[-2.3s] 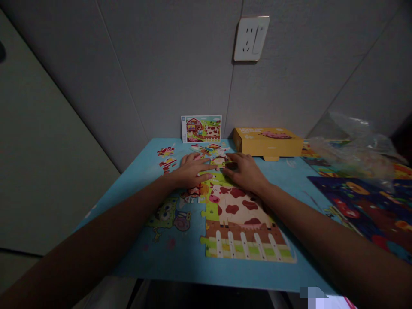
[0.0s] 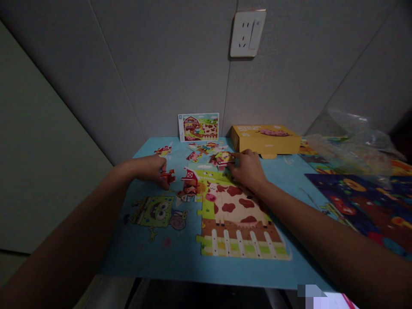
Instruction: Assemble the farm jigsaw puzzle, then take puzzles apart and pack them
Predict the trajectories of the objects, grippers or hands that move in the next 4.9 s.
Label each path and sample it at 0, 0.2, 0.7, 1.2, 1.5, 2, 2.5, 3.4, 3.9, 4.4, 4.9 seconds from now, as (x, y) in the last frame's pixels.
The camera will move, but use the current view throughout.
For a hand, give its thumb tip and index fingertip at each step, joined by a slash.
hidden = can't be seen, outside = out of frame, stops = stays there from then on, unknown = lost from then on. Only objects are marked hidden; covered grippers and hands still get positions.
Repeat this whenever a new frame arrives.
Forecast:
farmer's blue overalls puzzle piece: (202, 149) (202, 149) (202, 149) (202, 149) (209, 145) (212, 169) (204, 171) (196, 193) (189, 207) stops
dark red puzzle piece: (168, 178) (173, 173) (220, 162) stops
left hand: (164, 187)/(162, 174) (178, 173)/(173, 165) (194, 156)/(192, 148) (205, 155)/(204, 140) (206, 155)/(209, 140) (200, 165)/(200, 157) (200, 184)/(204, 169) (188, 214)/(193, 192) (187, 208)/(194, 200) (187, 213)/(194, 200) (188, 216)/(193, 200)
right hand: (231, 162)/(230, 157) (223, 160)/(223, 153) (229, 158)/(229, 158) (231, 157)/(233, 149) (229, 156)/(230, 152) (212, 175)/(206, 160) (212, 178)/(208, 170) (207, 198)/(203, 193) (201, 213)/(205, 210) (199, 212)/(204, 209) (199, 211)/(208, 207)

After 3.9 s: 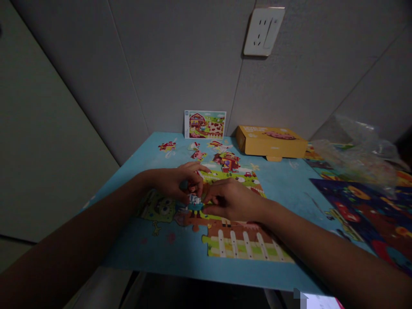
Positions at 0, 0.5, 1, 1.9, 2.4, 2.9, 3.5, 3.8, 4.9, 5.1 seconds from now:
red barn window puzzle piece: (168, 146) (168, 146) (168, 146) (168, 146) (170, 146) (174, 147) (181, 150) (208, 158) (209, 166) (214, 161)
left hand: (191, 205)/(199, 197) (191, 210)/(199, 198) (192, 213)/(198, 198) (201, 205)/(202, 194) (177, 154)/(170, 146) (172, 152)/(170, 147) (185, 155)/(174, 149) (206, 169)/(198, 150) (210, 182)/(200, 157) (190, 146)/(181, 128)
right hand: (205, 211)/(209, 208) (204, 210)/(209, 207) (203, 209)/(212, 206) (209, 203)/(215, 205) (211, 196)/(218, 199) (213, 193)/(221, 198) (212, 194)/(216, 198) (214, 176)/(216, 148) (212, 180)/(213, 158) (215, 174)/(218, 159)

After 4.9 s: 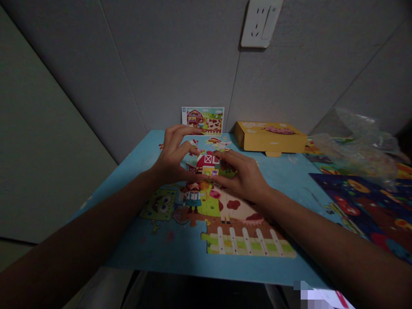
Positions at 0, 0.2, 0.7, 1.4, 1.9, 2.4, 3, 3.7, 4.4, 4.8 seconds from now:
red barn window puzzle piece: (207, 163) (212, 158) (229, 153) stops
green and brown path puzzle piece: (162, 147) (163, 146) (165, 146) (198, 152) (206, 169) (208, 170) (208, 168) (208, 167) (207, 171) (208, 173)
left hand: (208, 179)/(197, 154) (187, 144)/(178, 125) (172, 149)/(158, 145) (194, 151)/(194, 143) (201, 169)/(208, 157) (199, 169)/(207, 161) (200, 164)/(202, 159) (199, 166)/(198, 166) (202, 167)/(195, 168) (203, 167)/(197, 170)
right hand: (210, 177)/(211, 155) (213, 171)/(216, 155) (225, 158)/(235, 161) (220, 164)/(228, 147) (218, 168)/(212, 162) (220, 168)/(214, 163) (218, 168)/(215, 164) (221, 164)/(219, 165) (218, 167)/(219, 172) (217, 167)/(220, 175)

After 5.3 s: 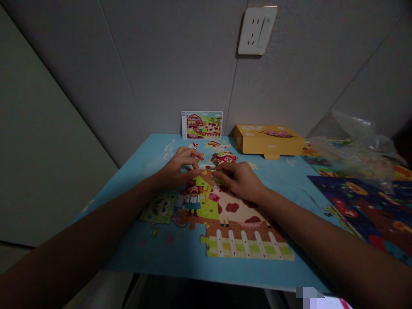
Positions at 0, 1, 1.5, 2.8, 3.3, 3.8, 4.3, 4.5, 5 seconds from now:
green and brown path puzzle piece: (205, 180) (195, 204) (199, 198) (202, 186) (186, 198) (172, 208) (170, 211) stops
left hand: (202, 172)/(196, 175) (205, 196)/(199, 199) (203, 193)/(198, 195) (206, 175)/(199, 181) (187, 193)/(184, 191) (171, 201)/(169, 195) (177, 214)/(177, 198) (176, 218)/(177, 202) (178, 210)/(181, 197)
right hand: (215, 174)/(213, 176) (210, 199)/(209, 202) (213, 190)/(217, 193) (212, 176)/(217, 185) (210, 182)/(218, 191) (209, 183)/(220, 192) (209, 183)/(219, 192) (209, 183)/(219, 192) (207, 184)/(215, 193)

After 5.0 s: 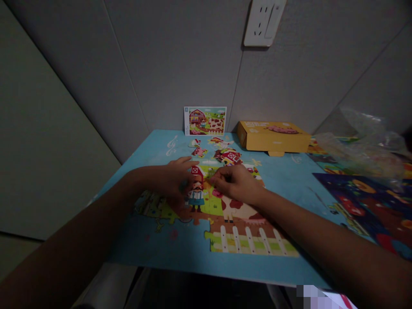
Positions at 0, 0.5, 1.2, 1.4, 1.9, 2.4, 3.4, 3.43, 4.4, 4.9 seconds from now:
red barn window puzzle piece: (229, 156) (229, 156) (224, 155) (210, 163) (207, 164) (206, 162) (203, 157) (203, 156) (184, 171) (184, 172)
left hand: (181, 206)/(185, 193) (205, 183)/(207, 164) (207, 183)/(210, 147) (208, 179)/(213, 150) (207, 176)/(211, 154) (208, 178)/(207, 153) (198, 166)/(200, 152) (197, 166)/(199, 151) (186, 181)/(185, 167) (186, 182)/(185, 169)
right hand: (211, 180)/(219, 189) (226, 161)/(225, 161) (226, 163)/(226, 151) (216, 174)/(215, 155) (215, 173)/(212, 155) (216, 173)/(212, 156) (216, 169)/(214, 151) (216, 169)/(215, 151) (221, 168)/(215, 158) (222, 168)/(214, 158)

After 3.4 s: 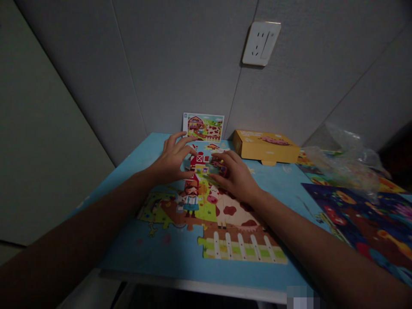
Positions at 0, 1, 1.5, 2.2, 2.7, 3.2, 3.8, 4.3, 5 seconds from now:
red barn window puzzle piece: (200, 161) (180, 176) (180, 176) (179, 175) (180, 174) (179, 165) (184, 175) (183, 175) hidden
dark red puzzle piece: hidden hidden hidden hidden hidden (228, 166) (227, 166) (225, 171) (206, 178)
left hand: (193, 171)/(196, 157) (181, 185)/(181, 171) (181, 186)/(181, 173) (184, 185)/(184, 174) (182, 186)/(183, 174) (182, 174)/(185, 162) (193, 181)/(196, 174) (193, 179)/(197, 174) (203, 185)/(210, 164)
right hand: (212, 174)/(211, 157) (217, 174)/(211, 164) (217, 174)/(210, 164) (219, 170)/(213, 163) (212, 180)/(204, 170) (201, 200)/(193, 188) (223, 168)/(224, 163) (227, 169)/(228, 159) (214, 173)/(210, 172)

